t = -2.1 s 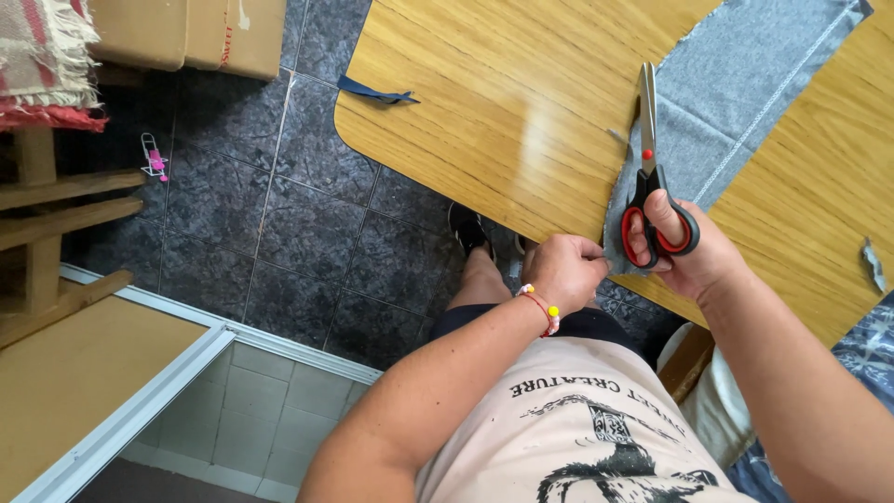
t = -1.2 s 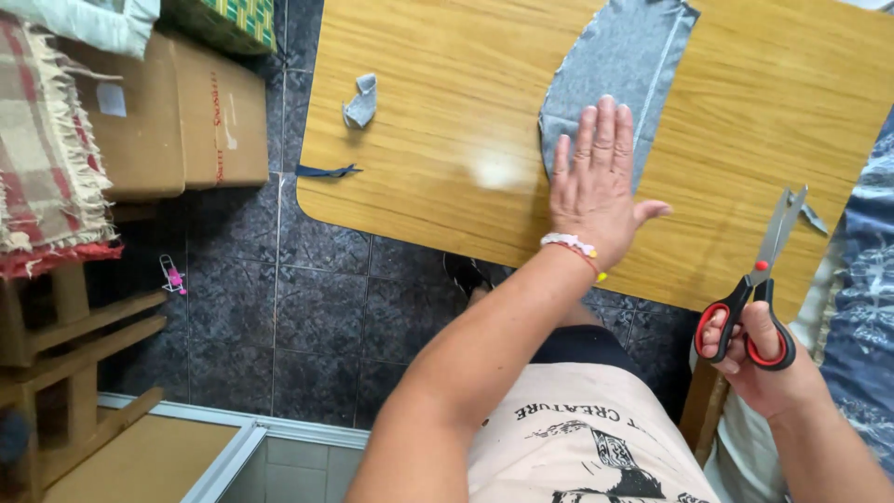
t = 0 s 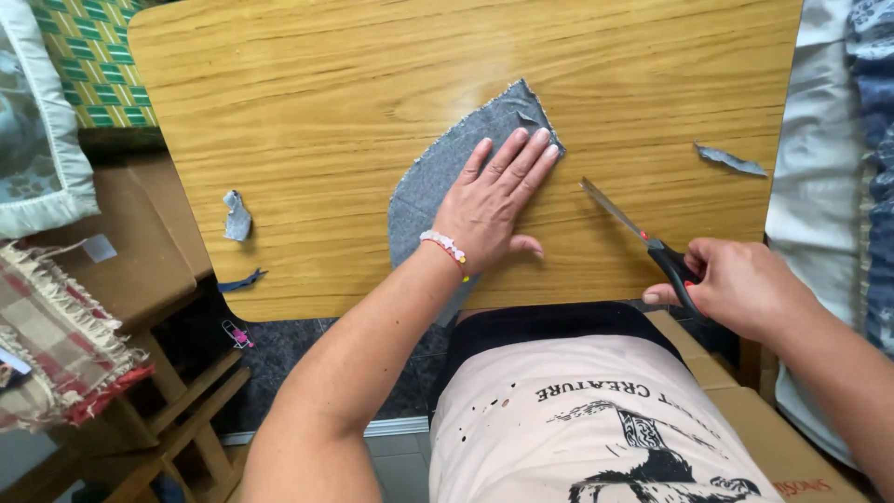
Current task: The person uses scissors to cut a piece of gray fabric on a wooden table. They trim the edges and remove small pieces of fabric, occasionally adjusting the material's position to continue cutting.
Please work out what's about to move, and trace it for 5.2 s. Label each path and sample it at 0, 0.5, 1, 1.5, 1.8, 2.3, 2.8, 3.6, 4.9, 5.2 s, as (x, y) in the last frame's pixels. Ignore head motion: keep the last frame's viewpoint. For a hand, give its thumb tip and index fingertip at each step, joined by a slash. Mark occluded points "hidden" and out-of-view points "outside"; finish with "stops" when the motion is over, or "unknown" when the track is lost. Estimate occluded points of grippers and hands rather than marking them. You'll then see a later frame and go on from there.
black and red scissors: (651, 243) (623, 217) (604, 204) (601, 201) (604, 202) (602, 201) (598, 198) (596, 192) (590, 192) (590, 187)
left hand: (541, 259)/(554, 154) (525, 266)/(536, 162) (530, 270)/(540, 164) (531, 269)/(543, 166) (533, 269)/(542, 166) (533, 267)/(540, 167) (533, 266)/(541, 165) (533, 268)/(541, 166) (537, 207)/(521, 123) (536, 211)/(523, 124)
right hand: (644, 298)/(696, 287) (610, 271)/(665, 261) (589, 256)/(641, 251) (589, 256)/(639, 251) (589, 253)/(649, 247) (588, 252)/(646, 248) (580, 247)/(640, 245) (579, 241)/(638, 244) (573, 243)/(625, 242) (569, 238)/(631, 238)

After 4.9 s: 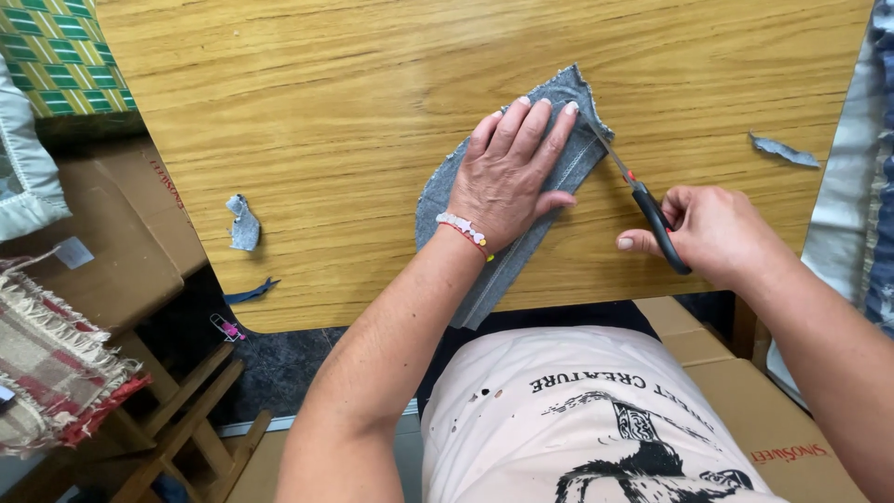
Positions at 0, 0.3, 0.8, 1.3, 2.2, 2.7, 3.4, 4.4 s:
black and red scissors: (637, 186) (638, 182) (640, 181) (640, 181) (634, 175) (627, 167) (625, 166) (622, 157)
right hand: (618, 242)/(674, 240) (615, 236)/(682, 236) (617, 235)/(683, 234) (620, 232)/(685, 232) (612, 225)/(678, 229) (604, 219)/(670, 215) (601, 219)/(669, 209) (599, 210)/(663, 208)

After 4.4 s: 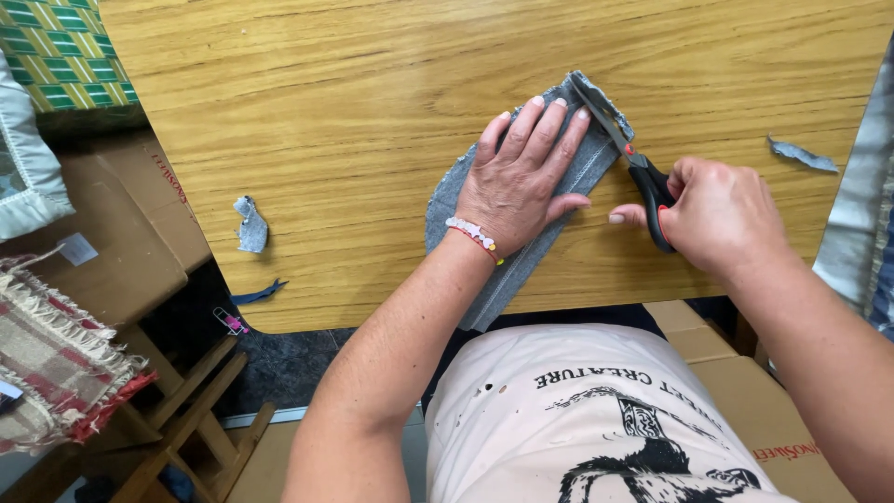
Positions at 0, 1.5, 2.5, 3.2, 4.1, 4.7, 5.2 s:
black and red scissors: (636, 159) (695, 291) (700, 253) (692, 245) (687, 236) (682, 230) (683, 230)
large gray fabric piece: (514, 193) (505, 209) (501, 207) stops
left hand: (590, 203)/(583, 116) (588, 310)/(619, 212) (622, 303)/(638, 224) stops
right hand: (611, 214)/(676, 212) (703, 345)/(718, 337) (691, 309)/(747, 295) (679, 296)/(744, 288) (675, 288)/(748, 275) (671, 286)/(732, 268) (674, 287)/(727, 260)

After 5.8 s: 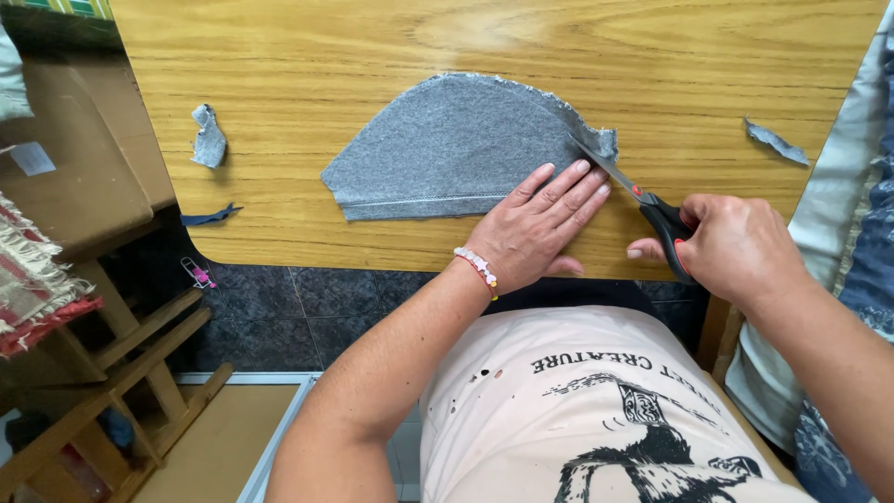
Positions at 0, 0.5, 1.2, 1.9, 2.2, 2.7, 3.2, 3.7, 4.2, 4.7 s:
black and red scissors: (645, 198) (641, 194) (636, 188) (634, 178) (637, 173) (636, 185) (633, 182) (629, 175) (625, 169) (621, 163)
right hand: (628, 252)/(685, 241) (622, 247)/(693, 242) (615, 245)/(684, 236) (615, 229)/(678, 212) (622, 221)/(696, 205) (619, 240)/(680, 216) (617, 238)/(682, 221) (613, 231)/(678, 218) (609, 226)/(671, 200) (608, 219)/(668, 205)

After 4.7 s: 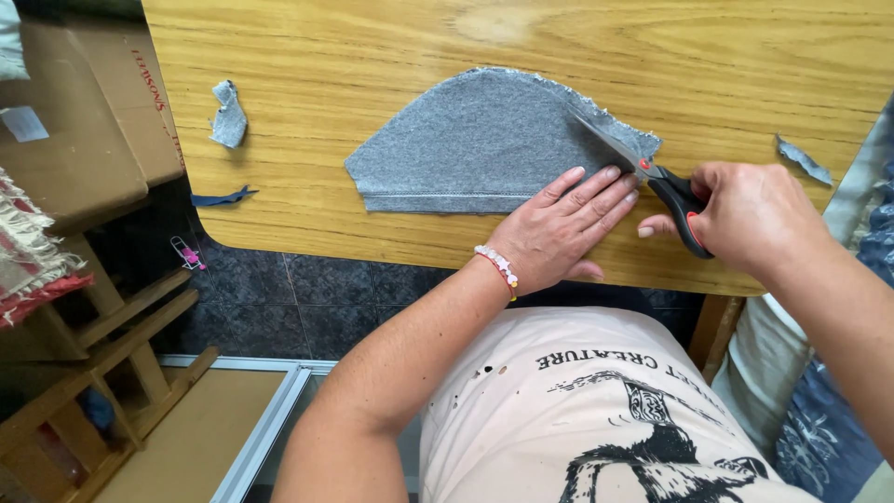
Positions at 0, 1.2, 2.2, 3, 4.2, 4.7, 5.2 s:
black and red scissors: (652, 170) (639, 153) (636, 148) (635, 145) (619, 131) (618, 128) (616, 123)
left hand: (600, 276)/(634, 197) (598, 276)/(633, 196) (599, 276)/(630, 197) (540, 214)/(554, 143) stops
right hand: (636, 226)/(695, 216) (626, 216)/(694, 201) (678, 191)/(688, 177) (625, 206)/(687, 178) (612, 194)/(677, 168) (614, 188)/(679, 160) (613, 186)/(677, 148)

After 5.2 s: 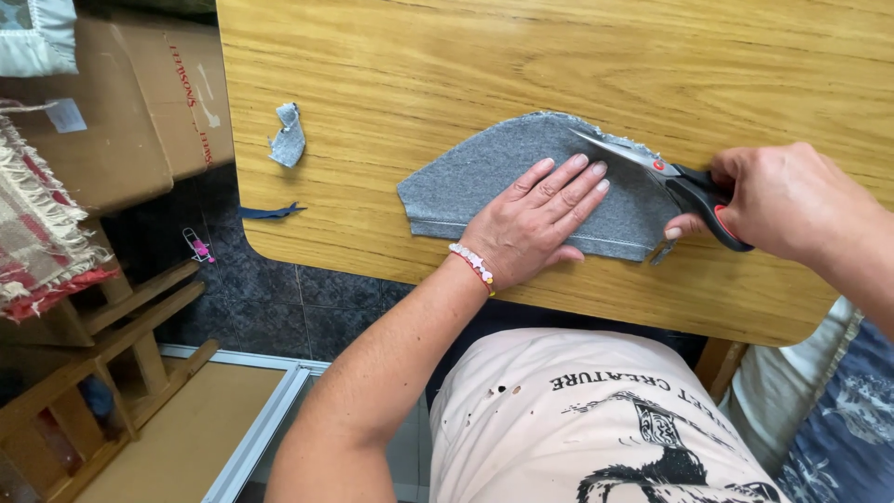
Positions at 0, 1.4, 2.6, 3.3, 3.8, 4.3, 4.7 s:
black and red scissors: (668, 172) (659, 161) (651, 152) (646, 148) (643, 143) (639, 139) (635, 136)
right hand: (662, 233)/(726, 201) (684, 209)/(724, 191) (681, 199)/(725, 181) (681, 193)/(726, 172) (656, 203)/(712, 170) (653, 201)/(714, 161) (649, 199)/(698, 154)

